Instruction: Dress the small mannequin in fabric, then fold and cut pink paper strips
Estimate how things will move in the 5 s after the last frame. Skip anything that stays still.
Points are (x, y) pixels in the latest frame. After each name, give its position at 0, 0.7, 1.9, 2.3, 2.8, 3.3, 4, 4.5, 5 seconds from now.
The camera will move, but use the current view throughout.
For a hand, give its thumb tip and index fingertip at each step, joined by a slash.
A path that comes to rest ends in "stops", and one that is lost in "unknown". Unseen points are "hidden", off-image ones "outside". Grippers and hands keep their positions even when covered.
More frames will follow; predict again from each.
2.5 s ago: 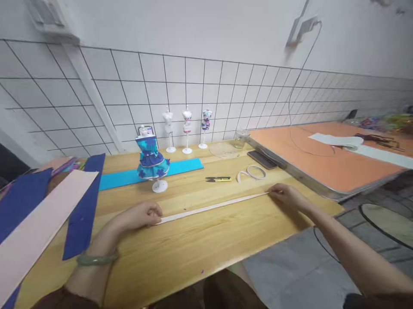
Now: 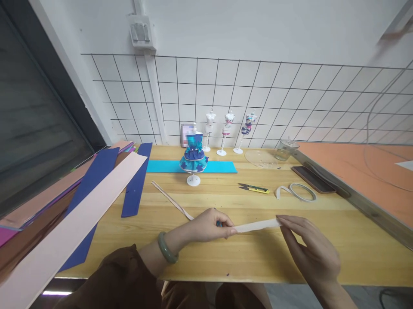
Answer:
narrow folded pale pink paper strip: (200, 224) (197, 221) (219, 225) (222, 227) (213, 229) (210, 226) (215, 225) (249, 217) (272, 215)
left hand: (237, 233)/(233, 237) (236, 223)/(232, 236) (234, 226)/(229, 233) (234, 227)/(227, 234) (232, 226)/(224, 233) (231, 224)/(224, 231) (232, 224)/(225, 232) (227, 221)/(220, 228) (225, 220)/(217, 226)
right hand: (283, 226)/(277, 221) (266, 224)/(250, 211) (263, 217)/(257, 215) (253, 218)/(251, 216) (284, 210)/(280, 212) (292, 210)/(279, 208) (250, 213)/(247, 214) (286, 209)/(286, 209) (312, 209)/(312, 210)

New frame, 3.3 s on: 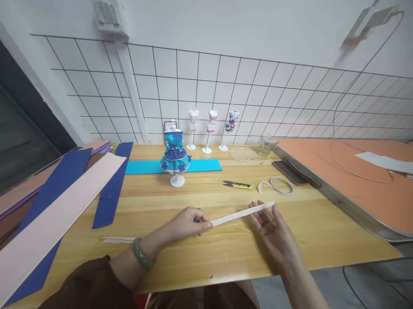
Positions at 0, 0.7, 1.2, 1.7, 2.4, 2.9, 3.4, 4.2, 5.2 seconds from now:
narrow folded pale pink paper strip: (194, 229) (198, 228) (232, 216) (254, 212) (273, 207) (268, 207) (251, 213) (249, 208) (252, 204)
left hand: (214, 225)/(208, 232) (214, 225)/(208, 234) (210, 223)/(204, 230) (208, 222)/(201, 229) (205, 217)/(197, 225) (205, 215)/(201, 224) (203, 219)/(199, 225) (199, 215)/(200, 218) (197, 209)/(193, 216)
right hand: (271, 205)/(261, 204) (233, 212)/(230, 213) (267, 205)/(266, 204) (289, 203)/(289, 203) (295, 202)/(295, 202) (294, 201)/(295, 201) unknown

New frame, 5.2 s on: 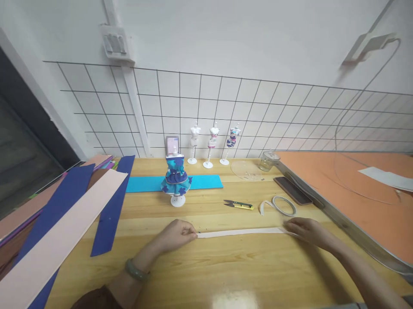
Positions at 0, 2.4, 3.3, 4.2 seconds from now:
narrow folded pale pink paper strip: (255, 231) (230, 237) stops
left hand: (198, 235)/(195, 242) (177, 231)/(175, 217) outside/(143, 302) outside
right hand: (287, 227)/(288, 231) (200, 280)/(191, 268) outside/(154, 263) (240, 241)/(238, 230)

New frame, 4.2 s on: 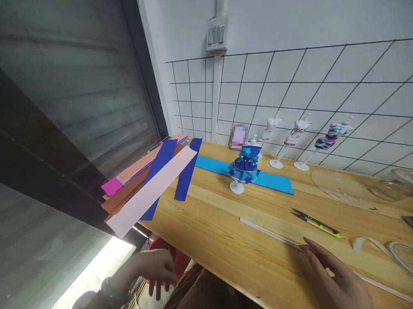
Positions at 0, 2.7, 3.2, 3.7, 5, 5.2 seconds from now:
small mannequin in blue ruffled dress: (245, 166) (244, 201) (248, 195) (247, 189) (248, 184) (247, 184)
right hand: (308, 255)/(305, 244) (293, 216)/(279, 201) (283, 221)/(270, 205) (298, 224)/(291, 207) (287, 211)/(284, 195) (286, 210)/(282, 196)

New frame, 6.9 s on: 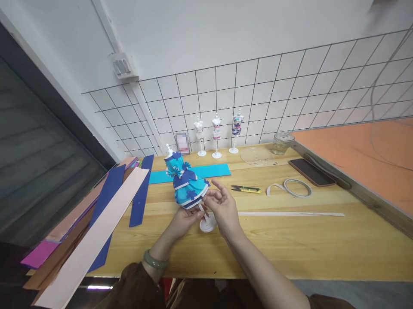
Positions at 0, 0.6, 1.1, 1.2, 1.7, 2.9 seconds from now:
small mannequin in blue ruffled dress: (188, 184) (188, 184) (187, 183) (188, 184) (188, 185) (196, 189)
left hand: (206, 213)/(207, 209) (205, 211)/(206, 207) (205, 210)/(207, 201) (206, 211)/(208, 205) (203, 212)/(205, 207) (204, 209)/(203, 196)

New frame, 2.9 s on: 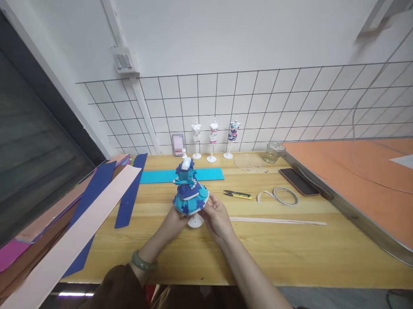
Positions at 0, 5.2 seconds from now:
small mannequin in blue ruffled dress: (190, 191) (189, 177)
left hand: (196, 213)/(196, 199) (189, 188)/(191, 181)
right hand: (201, 200)/(202, 190) (244, 183)/(246, 186)

